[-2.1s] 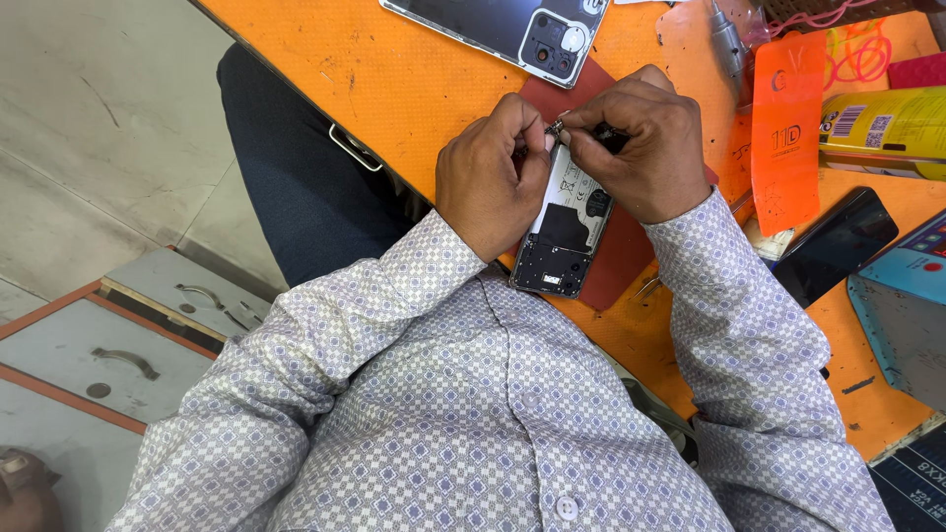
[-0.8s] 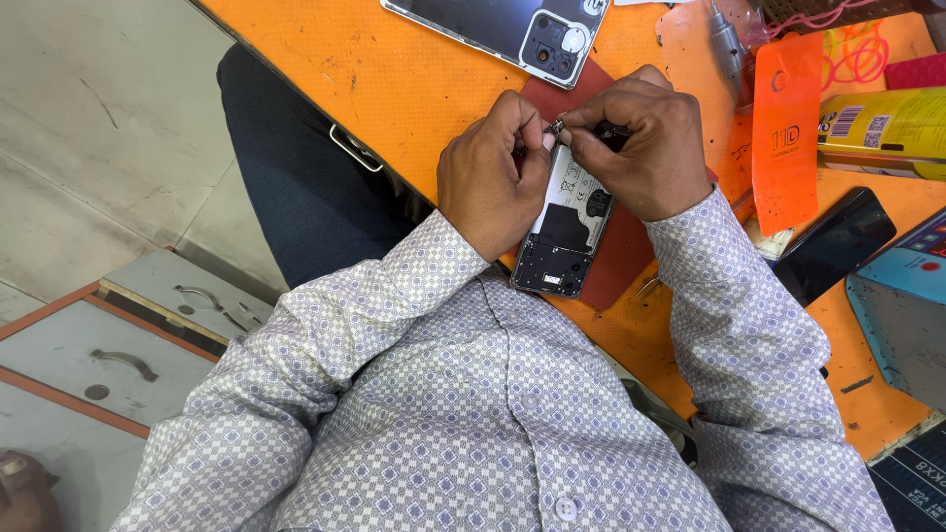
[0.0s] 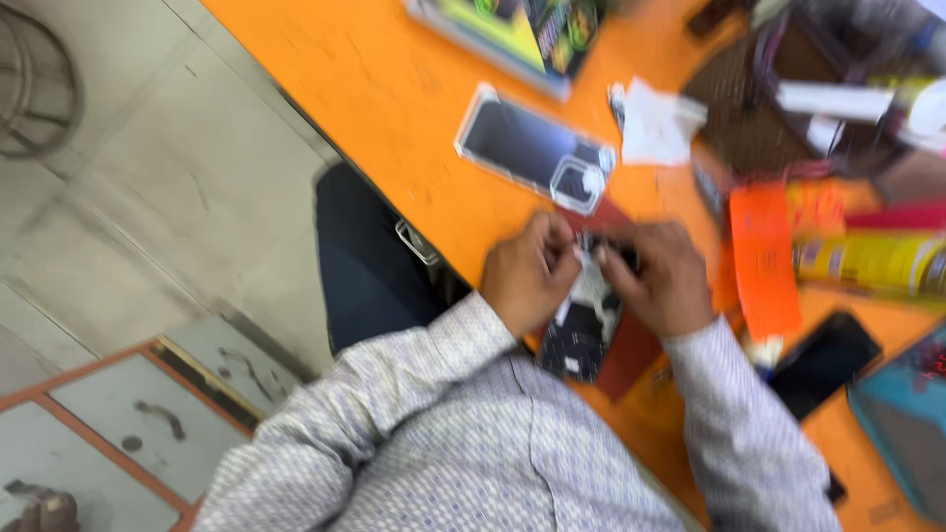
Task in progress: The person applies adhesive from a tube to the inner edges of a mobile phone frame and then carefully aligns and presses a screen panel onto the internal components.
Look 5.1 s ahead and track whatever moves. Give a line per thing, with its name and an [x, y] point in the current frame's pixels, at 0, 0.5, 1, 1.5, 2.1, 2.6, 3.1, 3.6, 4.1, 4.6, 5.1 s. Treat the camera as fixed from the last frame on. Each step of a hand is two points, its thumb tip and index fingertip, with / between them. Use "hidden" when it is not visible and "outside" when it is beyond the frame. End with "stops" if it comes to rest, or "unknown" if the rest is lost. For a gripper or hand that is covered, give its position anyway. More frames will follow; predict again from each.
small phone circuit board: [587, 244] [603, 245] [607, 249] [603, 248] [609, 250] [616, 243] [621, 243] [617, 237] stops
left hand: [579, 252]/[563, 242] [587, 254]/[580, 232] [592, 247]/[589, 234] [584, 241]/[607, 228] [586, 249]/[598, 242] [588, 247]/[595, 236] [590, 242]/[597, 232] [593, 234]/[591, 228] [592, 234]/[598, 216] [597, 240]/[600, 223] [595, 242]/[597, 227]
right hand: [602, 259]/[608, 238] [591, 294]/[609, 258] [592, 285]/[612, 251] [619, 270]/[618, 249] [631, 255]/[621, 243] [641, 238]/[630, 224] [642, 234]/[636, 225] [633, 240]/[637, 225] [630, 240]/[633, 225] [630, 245]/[633, 230] [634, 249]/[636, 234]

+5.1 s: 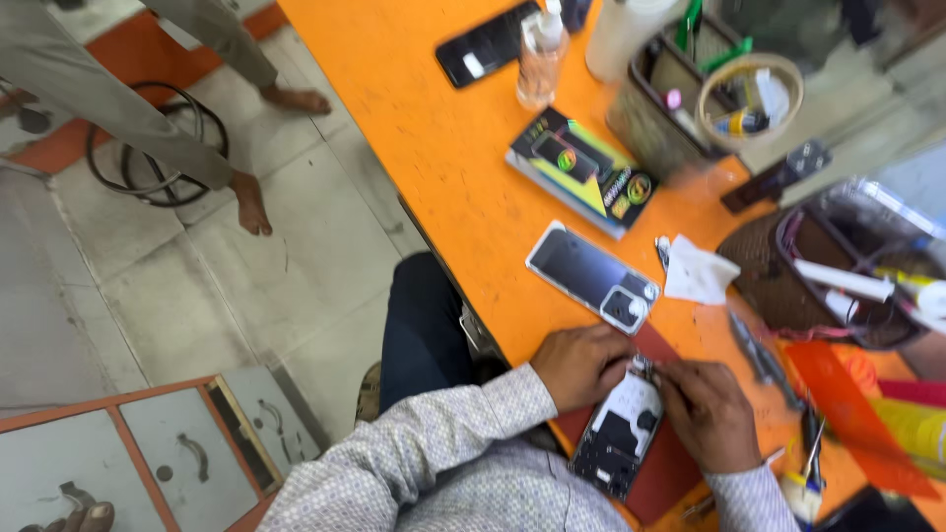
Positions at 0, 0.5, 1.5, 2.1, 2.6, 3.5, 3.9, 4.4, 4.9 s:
left hand: [625, 367]/[628, 353] [626, 370]/[627, 360] [635, 366]/[628, 356] [638, 361]/[634, 350] [636, 358]/[638, 346] [626, 380]/[626, 371] stops
right hand: [663, 381]/[666, 366] [657, 388]/[661, 368] [669, 377]/[672, 359] [674, 372]/[676, 355] [679, 373]/[683, 358] [657, 396]/[661, 386] [659, 395]/[666, 387] [656, 395]/[661, 383] [638, 406]/[643, 390]

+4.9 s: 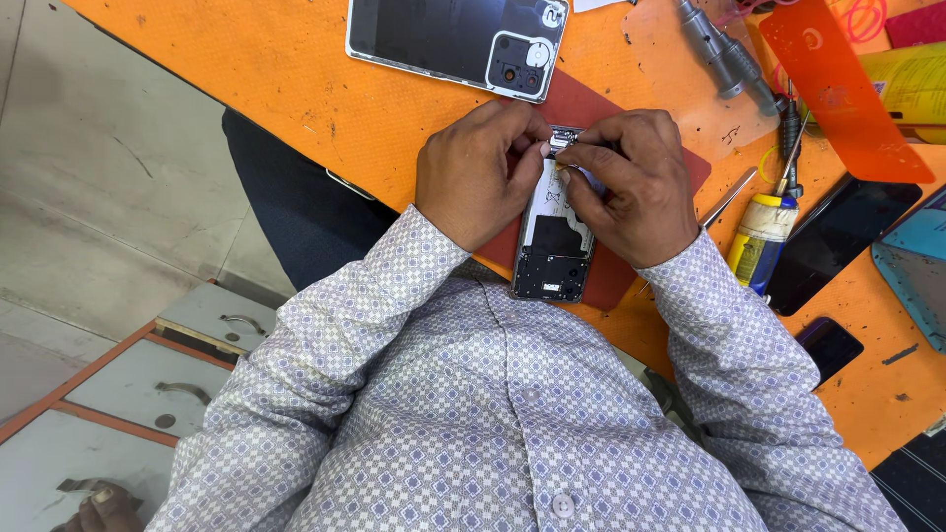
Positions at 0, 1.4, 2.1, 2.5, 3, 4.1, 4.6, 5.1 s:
left hand: [540, 150]/[537, 139] [529, 144]/[523, 137] [529, 163]/[530, 148] [528, 189]/[540, 143] [535, 183]/[540, 139] [525, 189]/[541, 134] [532, 182]/[541, 135] [534, 183]/[542, 141]
right hand: [572, 176]/[571, 153] [572, 182]/[565, 147] [578, 182]/[557, 137] [583, 170]/[577, 140] [596, 138]/[599, 130] [591, 174]/[586, 155] [590, 177]/[579, 142] [587, 175]/[580, 145]

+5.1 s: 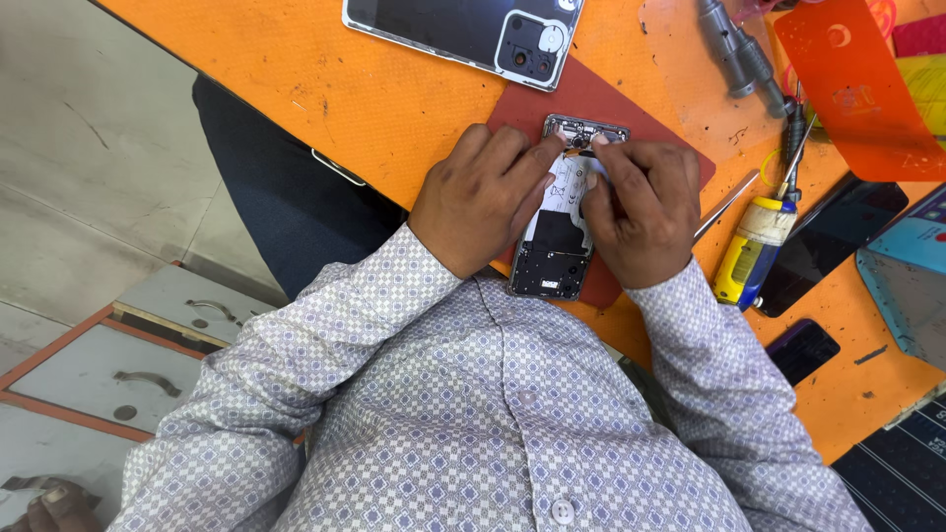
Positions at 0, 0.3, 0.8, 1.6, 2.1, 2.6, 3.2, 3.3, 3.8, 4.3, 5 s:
left hand: [547, 180]/[559, 137] [544, 183]/[557, 146] [548, 180]/[554, 134] [545, 180]/[535, 153] [543, 181]/[545, 149] [544, 180]/[539, 152] [541, 177]/[536, 153] [541, 176]/[537, 154] [534, 181]/[546, 143] [534, 194]/[547, 144] [530, 204]/[548, 150]
right hand: [600, 173]/[597, 142] [585, 187]/[579, 165] [576, 186]/[568, 151] [576, 189]/[569, 143] [586, 182]/[583, 143] [585, 197]/[577, 174] [582, 172]/[591, 159] [583, 171]/[589, 158] [605, 132]/[600, 122] [595, 136]/[598, 127] [593, 141]/[594, 130]

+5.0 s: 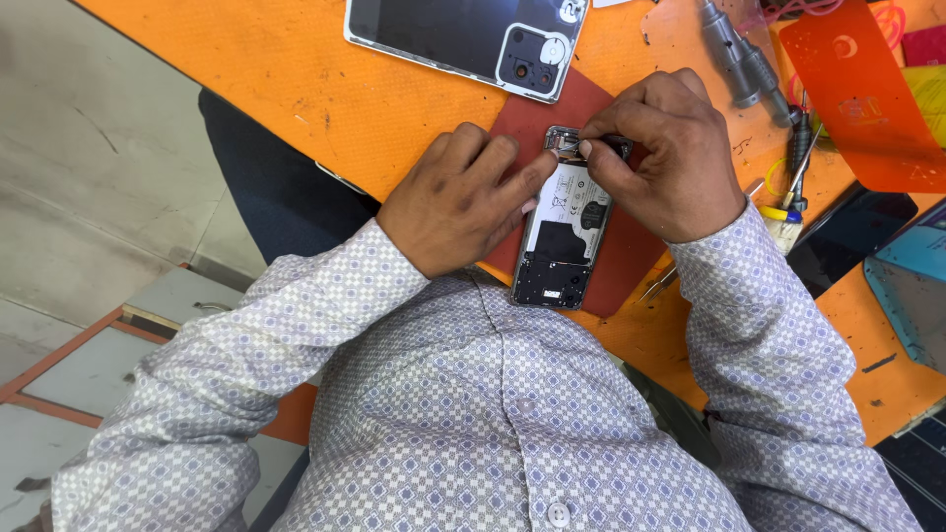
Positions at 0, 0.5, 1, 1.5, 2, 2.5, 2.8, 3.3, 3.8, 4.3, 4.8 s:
small phone circuit board: [568, 145] [570, 143] [573, 136] [574, 137] [577, 141] [577, 118] [575, 127] stops
left hand: [530, 209]/[550, 156] [538, 195]/[560, 152] [544, 192]/[563, 149] [544, 195]/[561, 158] [543, 198]/[558, 158] [560, 185]/[580, 155] [553, 195]/[571, 156] [551, 187]/[565, 139] stops
right hand: [595, 147]/[596, 137] [597, 149]/[594, 132] [595, 148]/[597, 127] [598, 142]/[601, 119] [603, 150]/[606, 127] [608, 132]/[613, 108] [608, 136]/[610, 116] [598, 137]/[601, 120] [594, 138]/[598, 121] [605, 144]/[606, 124] [604, 145]/[605, 133]

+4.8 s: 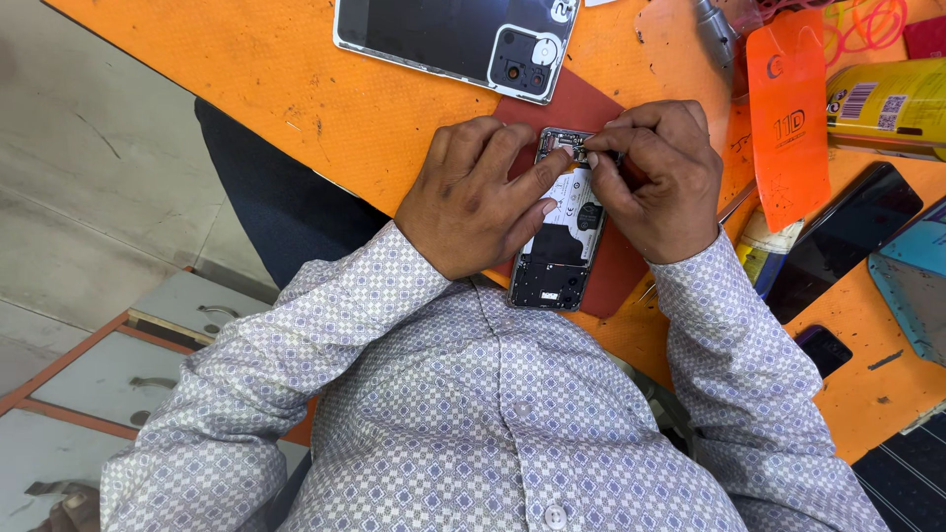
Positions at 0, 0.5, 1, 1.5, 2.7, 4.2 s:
right hand: [599, 159]/[600, 148] [592, 159]/[600, 152] [597, 165]/[594, 153] [600, 168]/[594, 158] [604, 139]/[615, 140] [592, 138]/[611, 130]

